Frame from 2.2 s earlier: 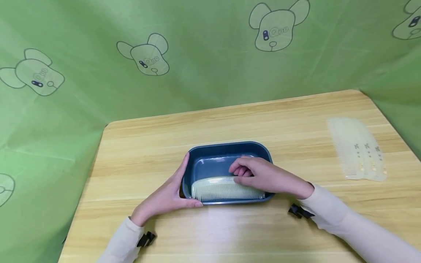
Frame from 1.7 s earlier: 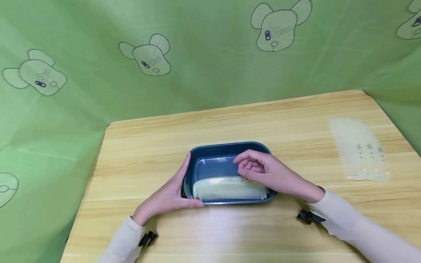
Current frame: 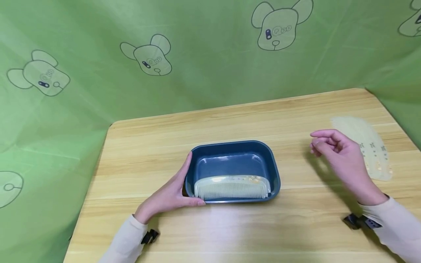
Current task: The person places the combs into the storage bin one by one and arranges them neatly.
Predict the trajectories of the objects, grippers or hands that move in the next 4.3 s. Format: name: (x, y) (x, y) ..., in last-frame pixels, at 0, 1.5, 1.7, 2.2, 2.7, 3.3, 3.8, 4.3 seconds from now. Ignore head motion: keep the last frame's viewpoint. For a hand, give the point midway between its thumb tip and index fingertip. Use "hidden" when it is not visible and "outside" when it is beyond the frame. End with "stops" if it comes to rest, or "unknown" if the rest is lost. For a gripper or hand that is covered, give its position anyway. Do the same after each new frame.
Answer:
pale translucent comb: (343, 127) (343, 127) (343, 127) (348, 145) (351, 145) (349, 142) (347, 144) (336, 139)
right hand: (320, 139) (346, 146) (348, 147) (357, 150) (362, 150) (364, 145) (365, 140) (348, 139)

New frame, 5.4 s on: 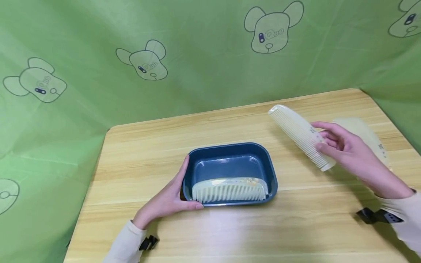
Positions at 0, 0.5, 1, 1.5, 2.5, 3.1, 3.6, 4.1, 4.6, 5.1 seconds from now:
pale translucent comb: (303, 136) (291, 138) (277, 145) (258, 154) (233, 170) (228, 185) (229, 188) stops
right hand: (322, 134) (310, 137) (295, 142) (278, 150) (254, 165) (246, 174) (245, 179) (245, 181) (244, 183) (245, 173)

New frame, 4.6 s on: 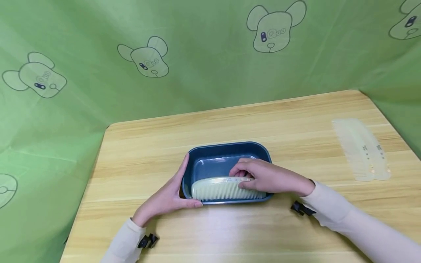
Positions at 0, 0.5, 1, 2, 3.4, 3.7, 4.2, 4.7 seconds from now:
right hand: (244, 181) (244, 171) (254, 161) (291, 147) (350, 144) (359, 145) (370, 147) (369, 149)

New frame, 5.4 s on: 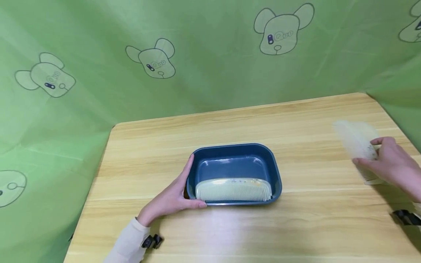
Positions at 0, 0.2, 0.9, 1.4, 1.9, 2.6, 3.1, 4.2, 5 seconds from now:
pale translucent comb: (359, 148) (358, 148) (356, 149) (348, 148) (337, 146) (320, 146) (304, 148) (273, 160) (253, 167)
right hand: (375, 151) (375, 150) (372, 144) (360, 143) (350, 144) (334, 144) (320, 145) (291, 153) (272, 159)

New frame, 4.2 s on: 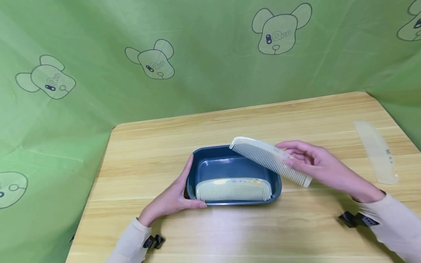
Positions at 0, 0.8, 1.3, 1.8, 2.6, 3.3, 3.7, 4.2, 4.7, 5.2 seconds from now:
pale translucent comb: (272, 159) (252, 166) (240, 171) (235, 178) (233, 187) stops
right hand: (291, 152) (271, 158) (259, 164) (252, 168) (247, 175) (249, 180) (249, 181) (249, 178) (255, 169) (272, 163)

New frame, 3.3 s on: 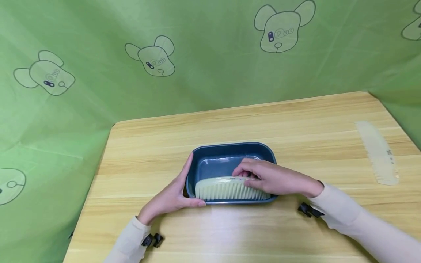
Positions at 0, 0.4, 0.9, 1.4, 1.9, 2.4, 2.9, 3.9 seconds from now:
right hand: (248, 180) (249, 181) (249, 177) (255, 169) (273, 162) (302, 153) (327, 146) (370, 146)

